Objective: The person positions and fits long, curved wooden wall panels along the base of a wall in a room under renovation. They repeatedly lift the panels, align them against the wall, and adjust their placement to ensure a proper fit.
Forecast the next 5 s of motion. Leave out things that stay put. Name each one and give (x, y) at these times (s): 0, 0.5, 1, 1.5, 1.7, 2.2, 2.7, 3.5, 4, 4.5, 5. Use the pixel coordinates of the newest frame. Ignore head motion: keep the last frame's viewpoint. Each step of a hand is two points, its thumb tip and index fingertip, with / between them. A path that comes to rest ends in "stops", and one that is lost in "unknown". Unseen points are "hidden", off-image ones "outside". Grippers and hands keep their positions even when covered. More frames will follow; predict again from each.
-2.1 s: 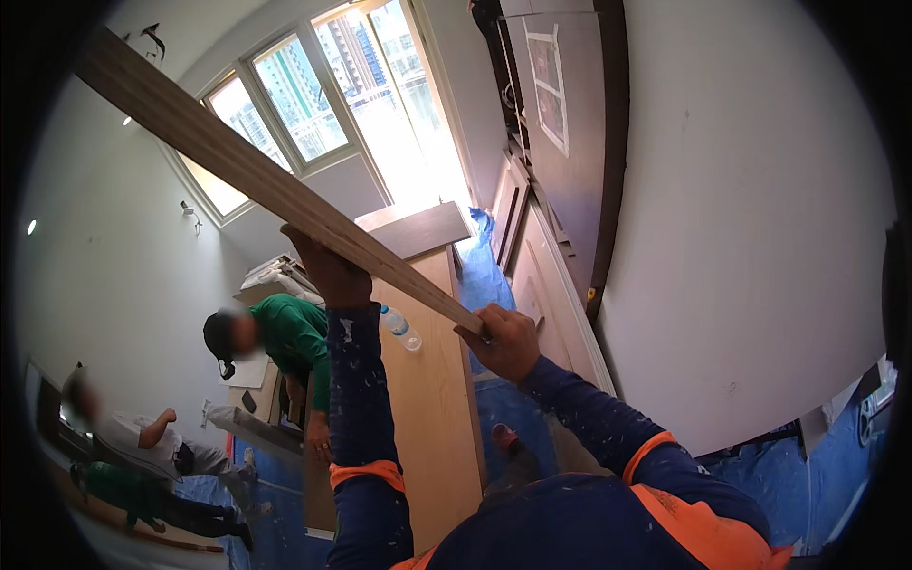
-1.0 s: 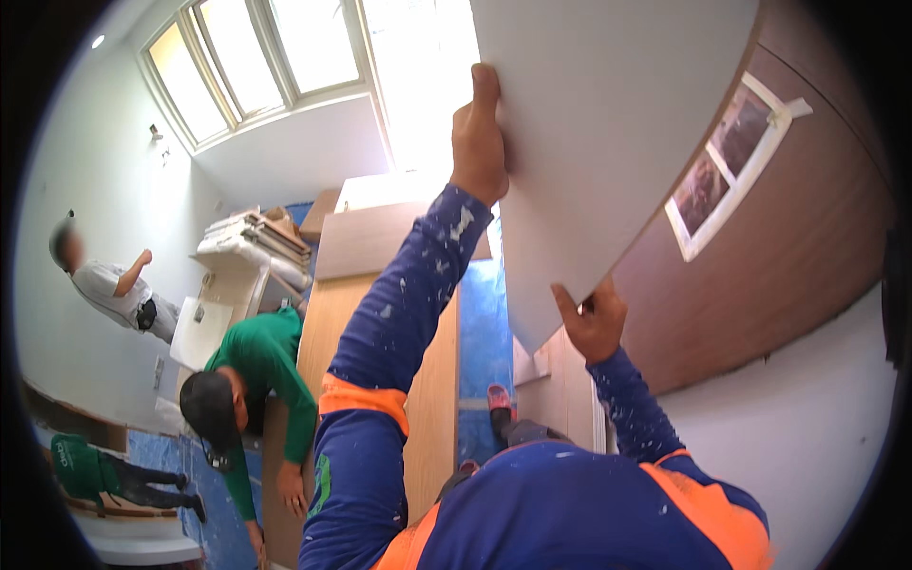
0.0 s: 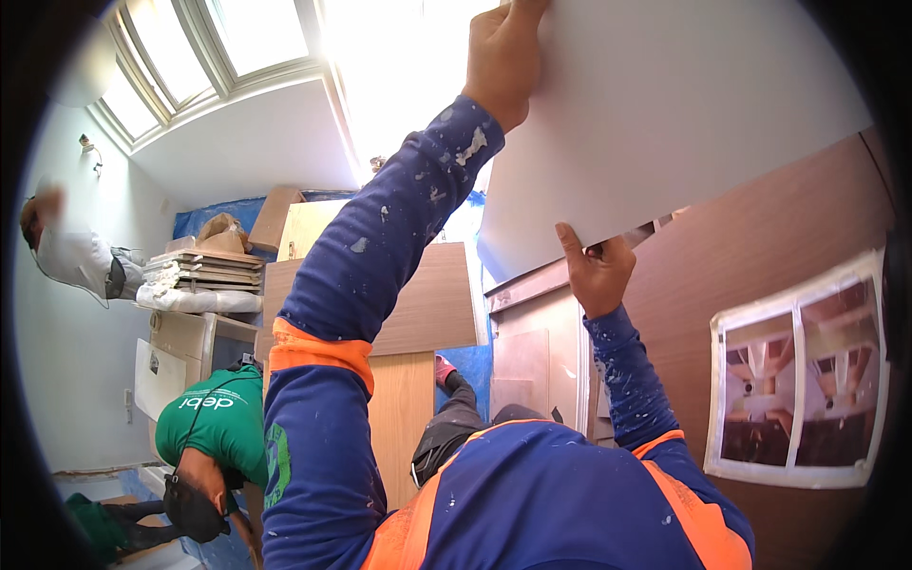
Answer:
long white-faced plywood panel: (641, 107) (497, 40) (386, 61) (328, 69) (292, 69) (289, 52) (305, 87) (319, 95) (280, 88) (234, 100) (196, 159)
left hand: outside/(555, 35) outside (315, 52)/(327, 51) (288, 70)/(299, 74) (273, 81)/(274, 92) (403, 225)/(381, 231) (421, 274)/(398, 306) (489, 307)/(503, 304) (474, 352)/(490, 360) (344, 125)/(316, 133) (330, 136)/(324, 146)
right hand: (563, 229)/(578, 222) (480, 124)/(494, 121) (408, 110)/(412, 106) (374, 114)/(373, 108) (358, 116)/(357, 110) (349, 104)/(350, 98) (330, 99)/(332, 96) (332, 87)/(335, 85) (315, 100)/(321, 96) (312, 112)/(317, 108) (377, 173)/(368, 169)

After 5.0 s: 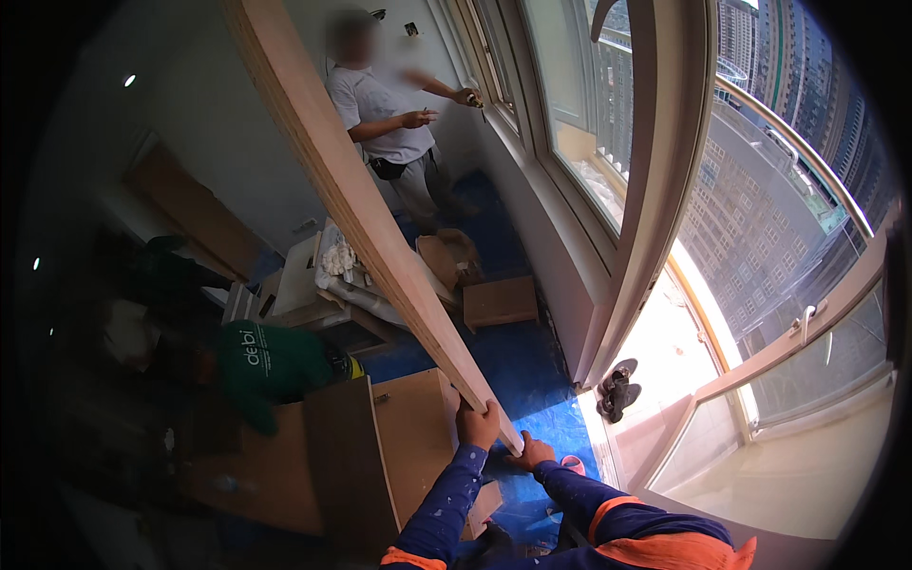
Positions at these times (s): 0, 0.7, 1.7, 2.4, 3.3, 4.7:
long white-faced plywood panel: (378, 242) (426, 211) (491, 223) (511, 264) (535, 292) (520, 247)
left hand: (490, 400)/(479, 395) (537, 360)/(531, 359) (557, 358)/(550, 357) (545, 318)/(539, 321) (528, 334)/(528, 342) (538, 399)/(554, 415)
right hand: (507, 457)/(524, 435) (548, 427)/(558, 399) (586, 472)/(591, 468) (588, 495)/(597, 495) (568, 360)/(583, 362) (535, 285)/(547, 286)

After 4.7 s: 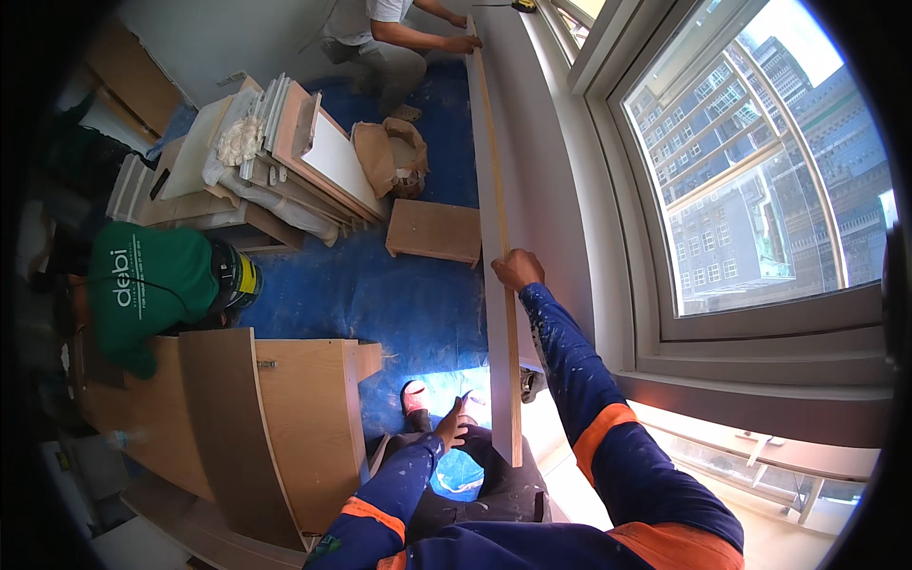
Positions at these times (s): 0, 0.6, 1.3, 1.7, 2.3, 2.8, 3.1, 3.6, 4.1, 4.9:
long white-faced plywood panel: (493, 199) (480, 228) (496, 230) (511, 219) (508, 242) (509, 256) (511, 264) (506, 274) (508, 278) (511, 291)
left hand: (456, 396)/(468, 411) (464, 338)/(478, 357) (487, 305)/(500, 308) (502, 310)/(505, 325) (502, 312)/(509, 325) (504, 311)/(507, 324) (509, 314)/(512, 323) (512, 317)/(516, 329) (517, 329)/(517, 320) (516, 325)/(520, 330)
right hand: (497, 263)/(510, 266) (469, 279)/(482, 272) (549, 369)/(554, 370) (515, 371)/(524, 366) (516, 355)/(520, 360) (516, 355)/(519, 356) (518, 356)/(522, 357) (522, 356)/(528, 359) stops

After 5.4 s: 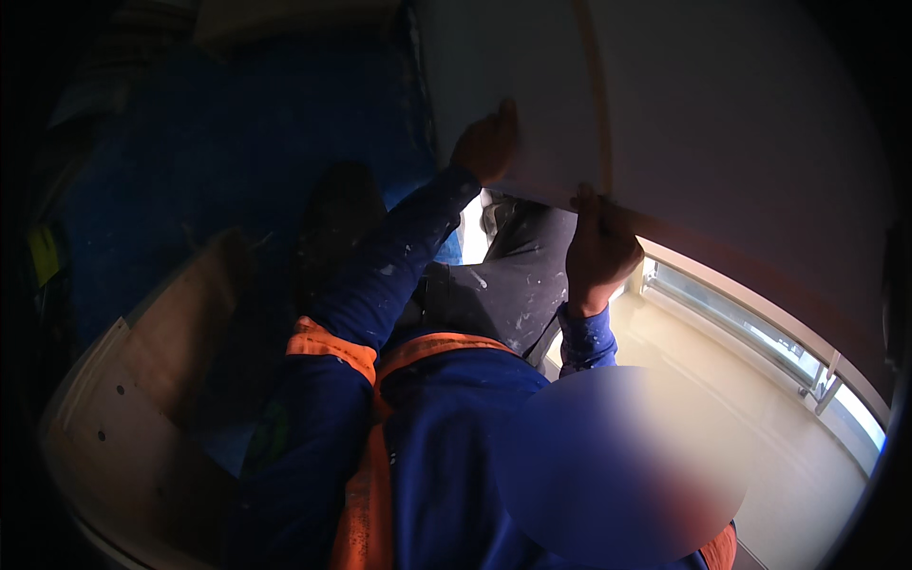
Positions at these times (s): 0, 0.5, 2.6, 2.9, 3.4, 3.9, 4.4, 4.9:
long white-faced plywood panel: (506, 31) (506, 39) outside outside outside outside (507, 16) (503, 32)
left hand: (509, 125)/(505, 105) (512, 128)/(511, 107) (532, 179)/(499, 105) (531, 175)/(492, 107) (539, 165)/(491, 107) (532, 164)/(488, 109) (547, 179)/(495, 109) (549, 178)/(497, 111)

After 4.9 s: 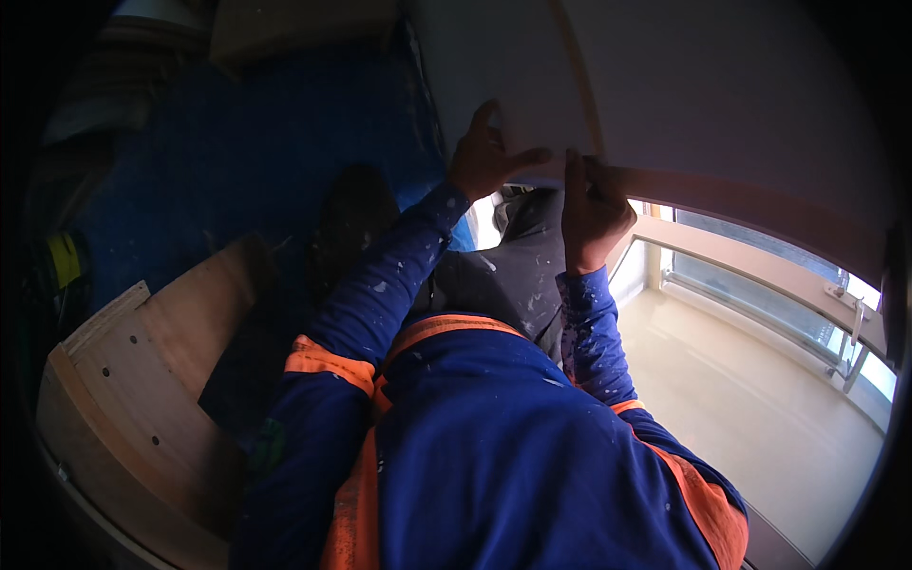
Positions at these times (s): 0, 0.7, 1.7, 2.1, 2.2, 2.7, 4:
long white-faced plywood panel: (487, 28) (495, 41) (499, 47) (495, 47) (497, 49) (499, 52) (501, 60)
right hand: (575, 159)/(582, 161) (586, 163)/(607, 153) (593, 165)/(609, 159) (595, 176)/(607, 169) (595, 178)/(607, 170) (597, 171)/(612, 160) (598, 172)/(612, 164)

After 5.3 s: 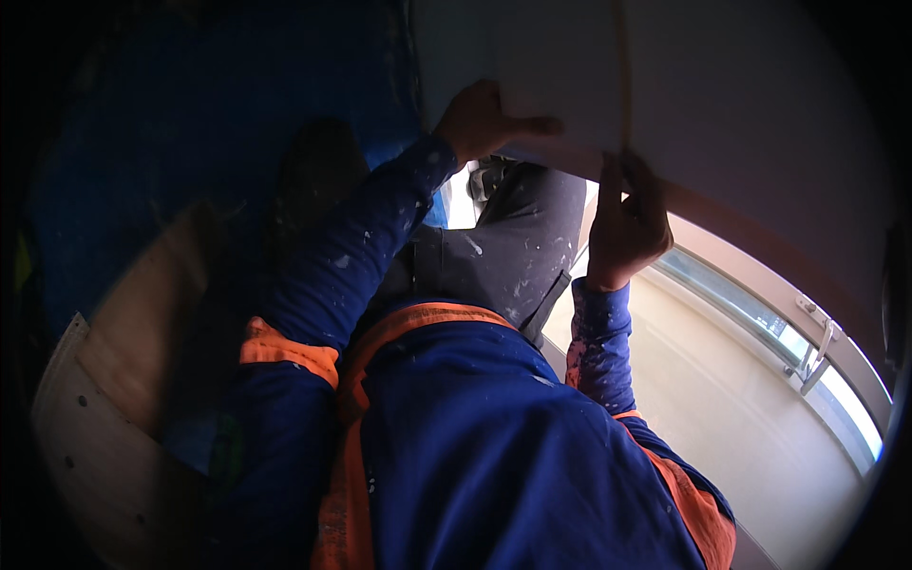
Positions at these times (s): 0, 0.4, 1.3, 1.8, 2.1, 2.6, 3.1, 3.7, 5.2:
long white-faced plywood panel: (517, 21) hidden hidden outside outside outside (525, 11) outside hidden
left hand: (555, 134)/(535, 109) (545, 144)/(530, 120) (549, 139)/(520, 109) (548, 138)/(522, 110) (545, 138)/(518, 111) (550, 133)/(524, 108) (556, 136)/(535, 112) (566, 139)/(539, 110) (528, 113)/(502, 20)
right hand: (610, 160)/(628, 154) (603, 172)/(617, 163) (607, 171)/(619, 163) (607, 174)/(618, 165) (606, 173)/(617, 164) (606, 169)/(627, 157) (621, 173)/(647, 162) (523, 276)/(528, 264) (552, 162)/(548, 138)

